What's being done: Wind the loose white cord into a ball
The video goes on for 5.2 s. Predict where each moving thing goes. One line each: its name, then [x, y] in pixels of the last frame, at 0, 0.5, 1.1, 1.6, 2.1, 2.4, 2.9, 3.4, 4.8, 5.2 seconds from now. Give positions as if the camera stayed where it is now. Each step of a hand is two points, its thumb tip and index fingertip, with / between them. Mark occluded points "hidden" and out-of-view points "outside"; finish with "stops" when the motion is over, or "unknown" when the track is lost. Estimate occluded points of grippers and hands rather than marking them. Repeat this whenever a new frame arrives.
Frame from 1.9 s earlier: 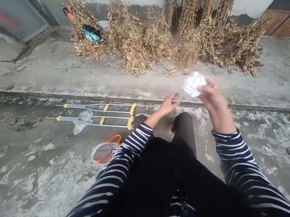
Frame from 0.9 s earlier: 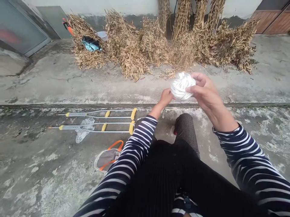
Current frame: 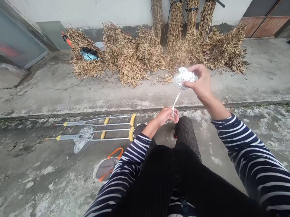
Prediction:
ball of white cord: [184, 78] [177, 84] [171, 110] [178, 110] [182, 108] [185, 111] [182, 116] [182, 119] [183, 119] [184, 121]
left hand: [174, 111]/[177, 114] [172, 116]/[170, 120] [165, 95]/[171, 95] [165, 100]/[165, 104] [166, 101]/[164, 102] [158, 88]/[156, 94] [175, 118]/[175, 114] [169, 105]/[164, 111] [178, 113]/[180, 108] [173, 116]/[171, 118]
right hand: [181, 83]/[190, 72] [174, 93]/[181, 82] [171, 115]/[171, 105] [176, 113]/[178, 106] [183, 113]/[181, 106] [184, 113]/[183, 106] [184, 115]/[181, 110] [181, 121]/[179, 114] [184, 119]/[182, 111] [185, 123]/[182, 114]

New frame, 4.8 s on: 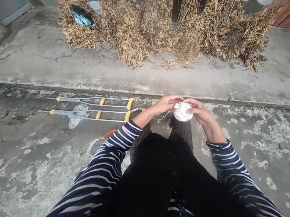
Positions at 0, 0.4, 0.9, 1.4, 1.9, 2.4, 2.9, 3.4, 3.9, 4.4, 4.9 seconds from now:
ball of white cord: [183, 112] [184, 115] [180, 114] [180, 110] [187, 98] [195, 92] [260, 49] [220, 70] [197, 82] [182, 89] [178, 111]
left hand: [179, 104]/[182, 99] [173, 107]/[171, 109] [169, 97]/[162, 106] [178, 101]/[167, 108] [177, 93]/[179, 91] [180, 96]/[179, 103] [171, 103]/[170, 108] [179, 88]/[178, 93] [163, 92]/[159, 93] [178, 93]/[177, 92] [166, 88]/[162, 96]
right hand: [185, 113]/[184, 103] [185, 116]/[183, 107] [181, 118]/[179, 108] [181, 116]/[181, 103] [190, 99]/[190, 88] [203, 92]/[202, 81] [270, 47]/outside unknown

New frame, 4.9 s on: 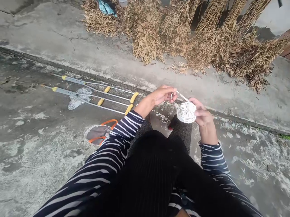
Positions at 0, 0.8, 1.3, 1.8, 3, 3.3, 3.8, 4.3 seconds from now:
ball of white cord: [187, 112] [187, 107] [195, 113] [195, 117] [189, 112] [195, 111] [204, 108] [205, 96]
left hand: [180, 89]/[174, 96] [183, 100]/[184, 97] [170, 104]/[167, 105] [166, 82]/[169, 82] [186, 102]/[186, 105] [187, 103]/[186, 107] [180, 105]/[182, 107] [185, 110]/[183, 114]
right hand: [192, 113]/[189, 101] [193, 108]/[190, 100] [200, 113]/[196, 104] [200, 116]/[193, 104] [195, 113]/[196, 107] [200, 113]/[200, 106] [209, 110]/[208, 100] [210, 97]/[210, 90]

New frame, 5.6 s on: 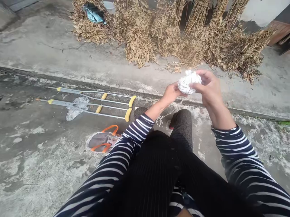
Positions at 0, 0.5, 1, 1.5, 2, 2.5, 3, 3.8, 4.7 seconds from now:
ball of white cord: [189, 83] [194, 77] [189, 84] [191, 82] [201, 71] [186, 80] [207, 69] [188, 83] [176, 103]
left hand: [187, 91]/[188, 84] [191, 93]/[190, 93] [184, 90]/[184, 92] [181, 97]/[180, 99] [179, 100]/[178, 104] [185, 94]/[184, 90] [177, 105]/[175, 109] [177, 105]/[176, 107] [167, 87]/[167, 93]
right hand: [187, 86]/[192, 76] [189, 83]/[199, 70] [187, 89]/[191, 76] [190, 86]/[193, 75] [200, 76]/[208, 61] [185, 86]/[190, 73] [205, 68]/[215, 60] [185, 86]/[191, 76] [175, 109]/[172, 101]

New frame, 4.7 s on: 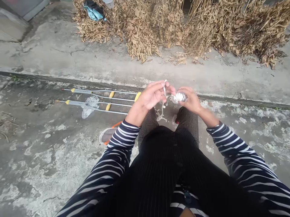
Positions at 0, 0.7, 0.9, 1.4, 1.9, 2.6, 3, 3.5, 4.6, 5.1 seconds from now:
ball of white cord: [179, 98] [175, 99] [176, 99] [174, 101] [207, 71] [192, 55] [211, 24] outside [181, 67] [183, 60]
left hand: [168, 81]/[168, 88] [171, 97]/[172, 90] [177, 97]/[176, 94] [170, 70]/[170, 71] [160, 98]/[161, 99] [188, 67]/[183, 77] [184, 73]/[183, 80] [166, 105]/[167, 103] unknown
right hand: [179, 103]/[176, 95] [176, 106]/[176, 90] [178, 105]/[178, 87] [176, 104]/[175, 93] [204, 75]/[211, 64] [192, 56]/[195, 42] [211, 27]/[220, 2] [215, 3]/outside [184, 68]/[184, 57] [187, 56]/[189, 45]

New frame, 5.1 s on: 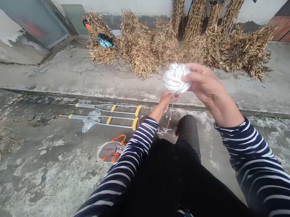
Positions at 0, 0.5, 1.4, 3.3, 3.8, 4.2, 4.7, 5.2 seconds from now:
ball of white cord: [177, 78] [189, 66] [176, 101] hidden [196, 74] [186, 84] [188, 86] [188, 87]
left hand: [178, 91]/[177, 92] [175, 101]/[174, 103] [169, 96]/[171, 98] [184, 91]/[185, 92] [169, 100]/[171, 94] [174, 107]/[175, 115] [165, 113]/[165, 107] [179, 119]/[177, 124]
right hand: [178, 78]/[180, 70] [189, 68]/[194, 57] [172, 109]/[175, 98] unknown

